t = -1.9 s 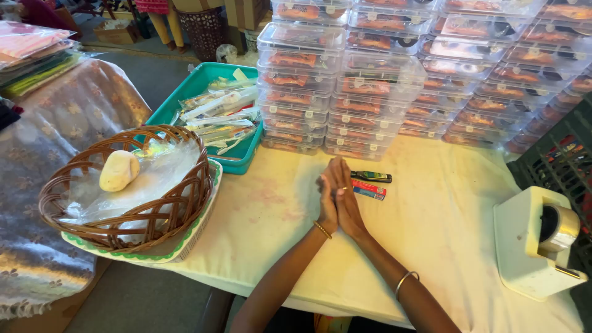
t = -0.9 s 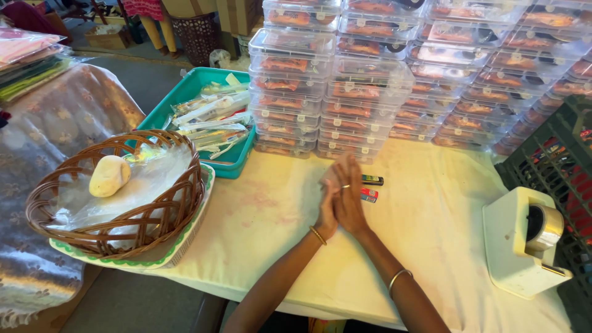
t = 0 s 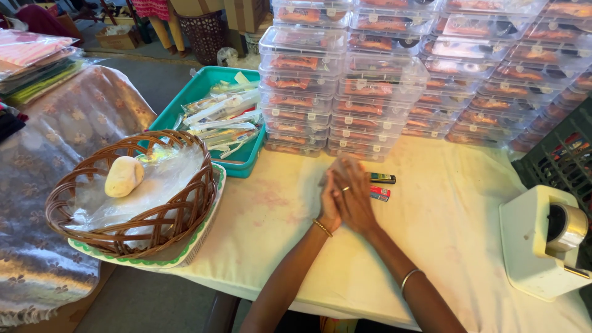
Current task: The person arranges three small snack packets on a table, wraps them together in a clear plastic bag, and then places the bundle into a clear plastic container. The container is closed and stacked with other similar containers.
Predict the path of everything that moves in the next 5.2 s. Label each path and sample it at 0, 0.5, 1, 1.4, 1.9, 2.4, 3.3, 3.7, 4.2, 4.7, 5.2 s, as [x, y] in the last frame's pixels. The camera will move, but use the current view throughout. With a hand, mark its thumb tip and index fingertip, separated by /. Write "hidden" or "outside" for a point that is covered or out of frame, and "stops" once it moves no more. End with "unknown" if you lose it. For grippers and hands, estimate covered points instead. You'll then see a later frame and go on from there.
small orange packet: [343, 193] [349, 191] [348, 198] [350, 192] [358, 196] [365, 200] [320, 155] [335, 158] [320, 161] hidden hidden
small pinkish-brown wiping cloth: [337, 172] [345, 170] [353, 168] [359, 166] [339, 172] [386, 170] [332, 175] [356, 169] [336, 177] [335, 174] [333, 159]
left hand: [328, 173]/[346, 169] [330, 170]/[355, 171] [354, 180]/[356, 181] [342, 169]/[360, 175] [323, 172]/[342, 169] [367, 199]/[368, 183] [326, 170]/[314, 151] [336, 172]/[321, 154] [316, 160]/[327, 156] [343, 173]/[347, 168] [327, 163]/[338, 175]
right hand: [336, 190]/[334, 169] [354, 175]/[347, 163] [352, 184]/[352, 170] [365, 168]/[362, 164] [338, 185]/[338, 165] [397, 172]/[397, 157] [331, 183]/[341, 159] [354, 168]/[359, 161] [337, 186]/[337, 170] [339, 176]/[344, 152] [333, 183]/[329, 163]

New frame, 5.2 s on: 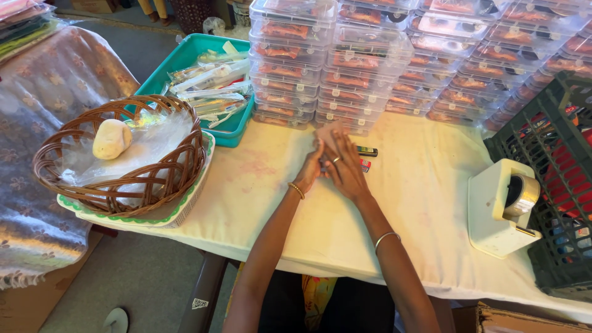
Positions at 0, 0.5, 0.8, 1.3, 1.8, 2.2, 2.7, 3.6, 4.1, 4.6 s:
small orange packet: hidden hidden [333, 156] [328, 163] [341, 167] [344, 141] [352, 174] [300, 152] stops
small red and blue carton: [364, 166] [364, 166] [364, 166] [364, 166] [364, 166] [364, 166] [364, 166] [374, 158] [379, 154] [348, 160]
small pinkish-brown wiping cloth: [328, 137] [337, 136] [347, 138] [331, 151] [338, 150] [342, 150] [364, 145] [348, 154] [387, 148] [358, 159]
left hand: [321, 141]/[331, 155] [317, 138]/[335, 144] [309, 134]/[337, 142] [311, 140]/[342, 149] [337, 153]/[344, 145] [339, 146]/[329, 126] [366, 181]/[364, 154] [337, 150]/[331, 136] [364, 168]/[359, 146] [332, 147]/[334, 147]
right hand: [327, 161]/[324, 141] [328, 163]/[330, 140] [347, 152]/[351, 132] [334, 155]/[335, 134] [352, 146]/[351, 128] [358, 152]/[344, 142] [366, 149]/[369, 130] [350, 156]/[355, 136] [394, 147]/[402, 134] [362, 153]/[359, 151]

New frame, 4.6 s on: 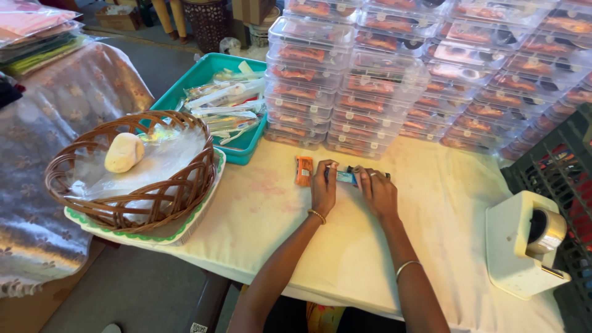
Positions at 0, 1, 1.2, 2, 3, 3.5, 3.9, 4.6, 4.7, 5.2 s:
small red and blue carton: [346, 177] [351, 187] [341, 183] [351, 173] [354, 132] [316, 124] [320, 123] [346, 146] [346, 140] [359, 143]
left hand: [335, 166]/[337, 166] [354, 180]/[345, 179] [343, 174]/[338, 176] [348, 180]/[344, 175] [346, 170]/[345, 172] [335, 163]/[337, 168] [349, 173]/[346, 172] [348, 175]/[344, 174] [340, 169]/[338, 172] [344, 174]/[341, 173]
right hand: [365, 173]/[362, 170] [374, 173]/[373, 180] [359, 177]/[365, 173] [363, 173]/[362, 185] [350, 170]/[353, 172] [344, 184]/[353, 160] [350, 188]/[351, 161] [353, 183]/[349, 159] stops

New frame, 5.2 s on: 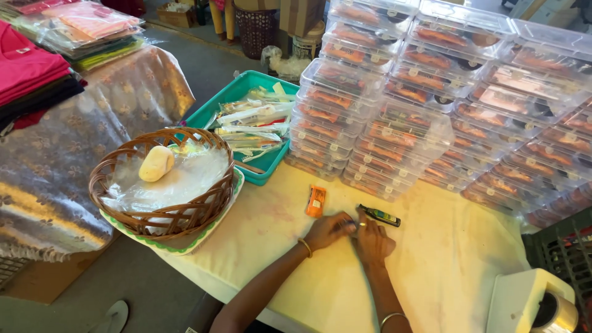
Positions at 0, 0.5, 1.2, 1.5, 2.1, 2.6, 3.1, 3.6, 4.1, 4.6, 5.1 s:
small red and blue carton: [353, 225] [352, 224] [350, 226] [352, 224] [352, 223] [346, 216] [350, 206] [359, 249] [356, 246] [353, 243] [364, 225]
small pinkish-brown wiping cloth: [362, 222] [361, 225] [363, 225] [362, 226] [360, 235] [362, 237] [349, 223] [365, 234] [368, 235] [370, 237] [377, 229]
left hand: [349, 221]/[347, 219] [353, 228]/[350, 223] [357, 234]/[354, 223] [348, 220]/[347, 210] [352, 235]/[348, 208] [347, 217]/[343, 202] [341, 213]/[347, 207] [364, 235]/[364, 243] [374, 259]/[378, 258] [378, 215]/[355, 178] [361, 233]/[365, 216]
right hand: [357, 229]/[361, 206] [357, 233]/[359, 209] [356, 233]/[361, 209] [355, 231]/[361, 210] [343, 232]/[354, 222] [351, 240]/[362, 224] [360, 231]/[363, 218] [370, 231]/[371, 228] [369, 233]/[377, 236] [373, 231]/[374, 232] [388, 224]/[386, 224]

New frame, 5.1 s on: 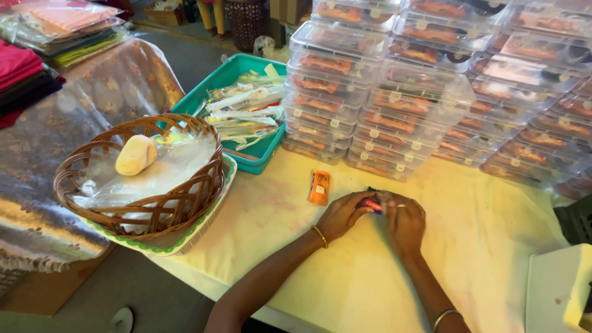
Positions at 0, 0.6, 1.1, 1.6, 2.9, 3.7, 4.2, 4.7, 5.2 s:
small red and blue carton: [372, 204] [353, 189] [364, 207] [366, 202] [369, 198] [372, 212] [362, 198] [340, 186] [361, 221]
small pinkish-brown wiping cloth: [386, 208] [368, 203] [372, 211] [376, 210] [397, 208] [383, 215] [380, 219] [386, 213] [374, 208]
left hand: [369, 212]/[372, 194] [351, 186]/[353, 180] [361, 198]/[359, 198] [361, 198]/[368, 188] [354, 190]/[356, 178] [377, 226]/[376, 211] [355, 190]/[354, 181] [348, 185]/[349, 182] [371, 226]/[373, 219]
right hand: [397, 201]/[396, 202] [364, 214]/[378, 194] [360, 219]/[376, 198] [365, 218]/[382, 198] [380, 206]/[383, 206] [370, 222]/[383, 200] [369, 221]/[388, 201] [367, 214]/[373, 209] [366, 226]/[367, 197]

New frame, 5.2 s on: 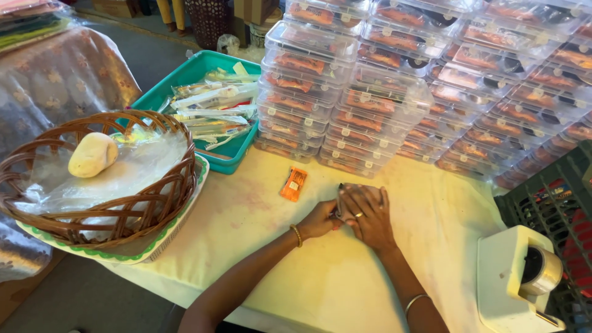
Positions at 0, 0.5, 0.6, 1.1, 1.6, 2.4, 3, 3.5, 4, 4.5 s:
small red and blue carton: [335, 216] [353, 209] [356, 202] [272, 182] stops
small dark bottle with green label: [344, 187] [344, 187] [344, 187] [344, 187] [352, 216] [333, 208] [340, 199] [346, 199] stops
small pinkish-brown wiping cloth: [349, 203] [362, 208] [369, 204] [350, 199] [353, 202] [337, 211] [345, 200] [344, 204] [346, 210] [356, 206]
left hand: [345, 220]/[346, 213] [341, 218]/[355, 213] [337, 211]/[353, 202] [316, 186]/[318, 170] [336, 201]/[341, 188] [333, 195]/[331, 193] [335, 195]/[334, 187] [336, 192]/[333, 186] [346, 203]/[333, 202] [341, 202]/[339, 192]
right hand: [341, 221]/[341, 192] [369, 196]/[366, 210] [376, 193]/[365, 209] [352, 206]/[358, 189] [356, 198]/[353, 199] [346, 208]/[348, 193] [344, 208]/[348, 192] [336, 212]/[349, 192] [345, 212]/[348, 201] [355, 207]/[358, 195]

